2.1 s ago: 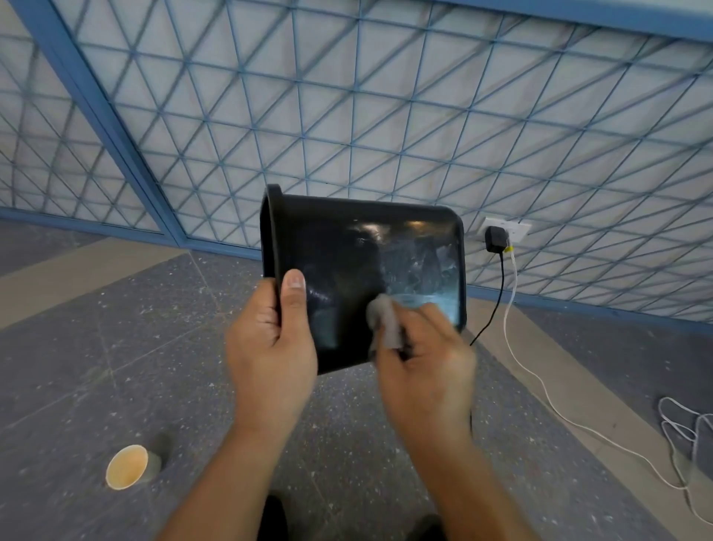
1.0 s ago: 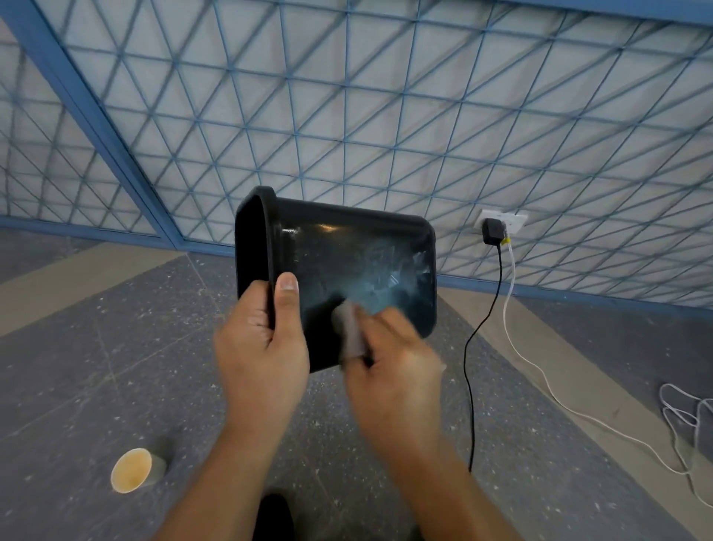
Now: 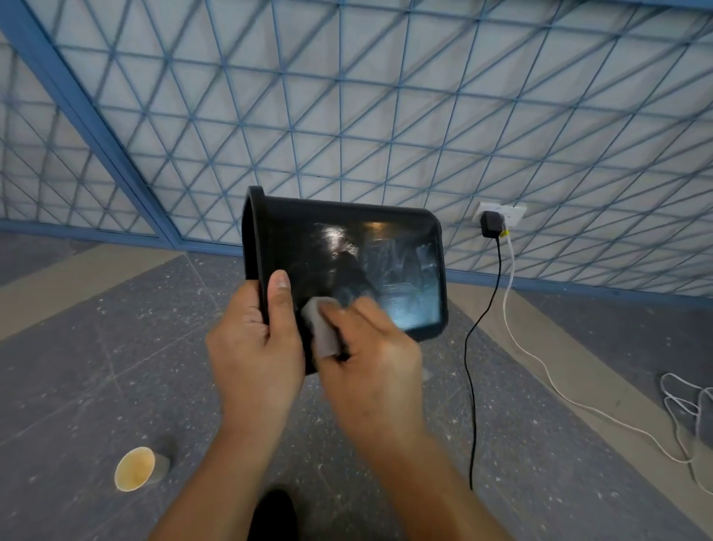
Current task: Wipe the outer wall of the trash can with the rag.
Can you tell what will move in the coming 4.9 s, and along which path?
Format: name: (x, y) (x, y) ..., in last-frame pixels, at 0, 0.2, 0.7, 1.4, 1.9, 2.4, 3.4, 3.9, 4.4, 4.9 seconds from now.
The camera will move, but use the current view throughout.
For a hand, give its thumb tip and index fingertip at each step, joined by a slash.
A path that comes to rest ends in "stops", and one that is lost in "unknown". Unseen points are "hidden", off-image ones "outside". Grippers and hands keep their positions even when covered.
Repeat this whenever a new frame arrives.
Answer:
black plastic trash can: (343, 277) (354, 277) (368, 276) (365, 275) (331, 291) (335, 305) (349, 291) (352, 292) (358, 292) (358, 291)
gray cloth rag: (322, 323) (360, 296) (343, 325) (412, 313) (416, 329) (427, 339) (406, 318) (427, 314) (403, 306) (400, 320)
left hand: (277, 275)/(288, 318) (282, 271)/(292, 321) (292, 272)/(303, 321) (281, 268)/(289, 319) (271, 278)/(289, 260) (256, 271)/(289, 291) (265, 270)/(281, 328) (268, 271)/(283, 329) (279, 274)/(292, 330) (274, 275)/(291, 333)
right hand: (320, 310)/(319, 301) (360, 284)/(358, 277) (341, 313)/(342, 307) (410, 304)/(406, 319) (436, 294)/(415, 276) (458, 285)/(426, 299) (396, 308)/(400, 310) (416, 302)/(413, 297) (400, 303)/(395, 288) (397, 312)/(391, 311)

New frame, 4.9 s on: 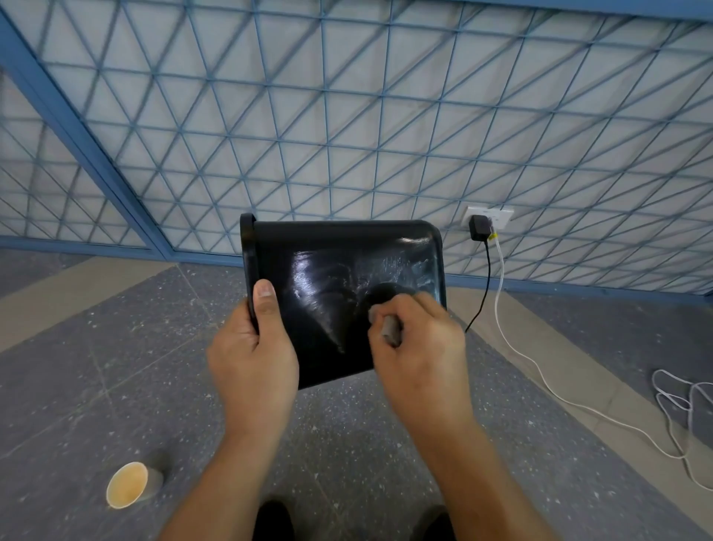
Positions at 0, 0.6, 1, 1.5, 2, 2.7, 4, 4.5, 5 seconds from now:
black plastic trash can: (343, 298) (353, 297) (354, 300) (341, 297) (358, 301) (378, 308) (365, 304) (368, 307) (358, 306)
gray cloth rag: (387, 326) (375, 329) (378, 328) (390, 319) (382, 308) (417, 300) (460, 299) (468, 299) (458, 306)
left hand: (260, 284)/(278, 341) (284, 285)/(303, 342) (276, 284)/(304, 334) (257, 279)/(283, 325) (281, 282)/(297, 337) (315, 293)/(313, 348) (282, 289)/(282, 346) (288, 290)/(285, 347) (275, 282)/(273, 346)
right hand: (383, 318)/(378, 317) (369, 321)/(367, 318) (372, 325)/(368, 315) (387, 314)/(381, 308) (378, 294)/(376, 290) (412, 286)/(409, 282) (459, 281)/(457, 281) (468, 281)/(465, 280) (452, 289)/(450, 289)

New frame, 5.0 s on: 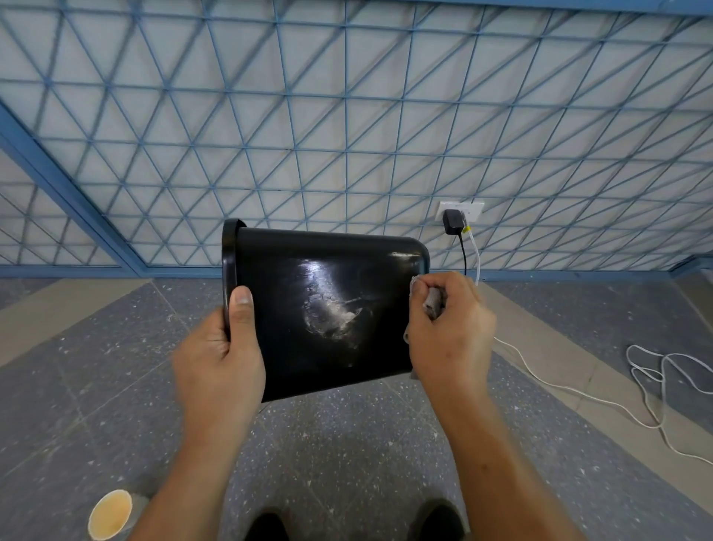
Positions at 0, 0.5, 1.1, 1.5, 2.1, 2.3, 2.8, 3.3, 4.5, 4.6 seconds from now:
black plastic trash can: (329, 309) (296, 303) (292, 302) (296, 301) (316, 301) (318, 303) (313, 303) (328, 306) (310, 306) (306, 305)
gray cloth rag: (429, 301) (411, 304) (403, 307) (404, 305) (368, 314) (355, 316) (358, 310) (378, 305) (400, 302) (372, 301)
left hand: (240, 292)/(245, 357) (205, 288)/(243, 324) (201, 286)/(236, 333) (207, 286)/(242, 332) (224, 285)/(248, 348) (226, 288)/(253, 341) (227, 291)/(243, 356) (251, 298)/(255, 359) (343, 326)/(324, 365) (336, 323)/(333, 346)
right hand: (422, 284)/(420, 285) (403, 293)/(402, 292) (395, 299)/(393, 297) (395, 294)/(392, 292) (361, 304)/(358, 302) (345, 303)/(342, 302) (352, 298)/(348, 301) (368, 290)/(365, 291) (396, 278)/(391, 278) (364, 276)/(356, 270)

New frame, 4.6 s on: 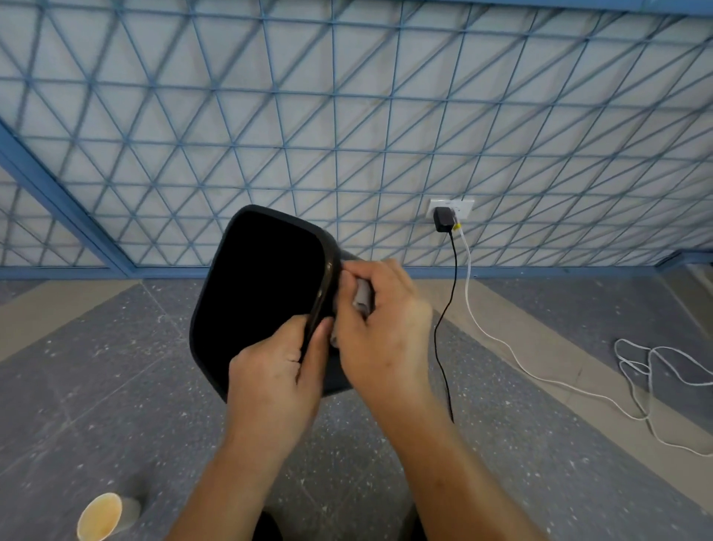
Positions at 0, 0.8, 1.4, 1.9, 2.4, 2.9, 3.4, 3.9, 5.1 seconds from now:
black plastic trash can: (292, 303) (321, 324) (307, 316) (282, 303) (265, 289) (252, 292) (262, 308) (312, 349) (311, 359)
gray cloth rag: (359, 298) (349, 295) (373, 311) (316, 339) (275, 374) (246, 410) (422, 307) (463, 286) (410, 315)
left hand: (323, 321)/(321, 344) (279, 310)/(280, 355) (230, 295)/(252, 339) (181, 293)/(217, 331) (142, 289)/(208, 318) (102, 297)/(177, 333) (106, 291)/(175, 337) (168, 303)/(203, 368) (188, 314)/(236, 348)
right hand: (350, 273)/(343, 268) (344, 275)/(340, 270) (369, 298)/(364, 294) (306, 328)/(299, 324) (268, 360)/(258, 354) (231, 390)/(226, 385) (410, 287)/(406, 278) (455, 259)/(445, 253) (389, 293)/(389, 294)

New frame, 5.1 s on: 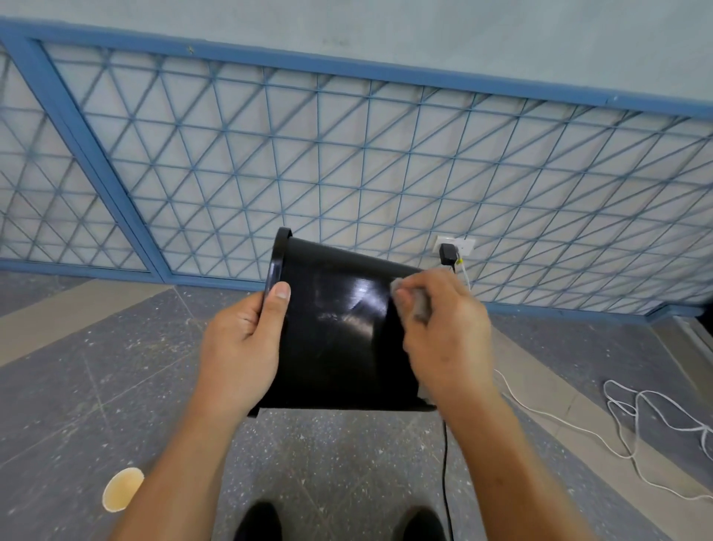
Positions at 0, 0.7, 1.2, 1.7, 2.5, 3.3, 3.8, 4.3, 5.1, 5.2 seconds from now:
black plastic trash can: (345, 329) (374, 344) (388, 367) (374, 338) (388, 343) (347, 311) (339, 305) (366, 310) (358, 352) (356, 357)
gray cloth rag: (416, 305) (378, 309) (394, 298) (350, 330) (352, 320) (437, 321) (391, 321) (455, 359) (452, 380) (450, 379)
left hand: (276, 285)/(291, 320) (313, 296)/(310, 342) (329, 306)/(323, 346) (299, 295)/(310, 329) (322, 299)/(337, 330) (262, 278)/(288, 293) (261, 277)/(283, 297) (321, 296)/(337, 287) (276, 275)/(313, 306) (275, 282)/(300, 309)
right hand: (402, 288)/(402, 289) (366, 291)/(367, 291) (383, 286)/(381, 282) (334, 317)/(329, 315) (341, 301)/(335, 294) (431, 314)/(431, 314) (373, 304)/(383, 303) (459, 293)/(455, 292) (435, 321)/(439, 323) (433, 316)/(434, 325)

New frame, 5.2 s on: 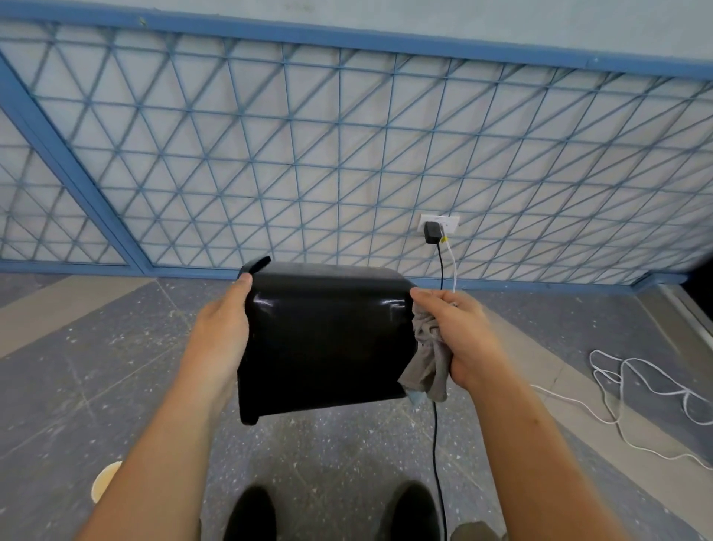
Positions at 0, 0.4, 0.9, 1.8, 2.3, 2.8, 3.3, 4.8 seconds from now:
black plastic trash can: (329, 339) (327, 355) (328, 330) (324, 289) (320, 273) (316, 271) (317, 266) (306, 266)
gray cloth rag: (427, 357) (425, 362) (423, 372) (430, 343) (331, 339) (317, 351) (330, 337) (323, 334)
left hand: (237, 265)/(268, 293) (249, 279)/(277, 295) (252, 281)/(279, 293) (234, 255)/(281, 298) (235, 250)/(267, 263) (224, 253)/(270, 260) (225, 256)/(272, 257) (205, 251)/(257, 265)
right hand: (408, 293)/(410, 303) (406, 292)/(407, 310) (412, 306)/(407, 318) (437, 297)/(443, 284) (319, 352)/(320, 312) (306, 357)/(302, 333) (320, 342)/(316, 316) (316, 331)/(310, 313)

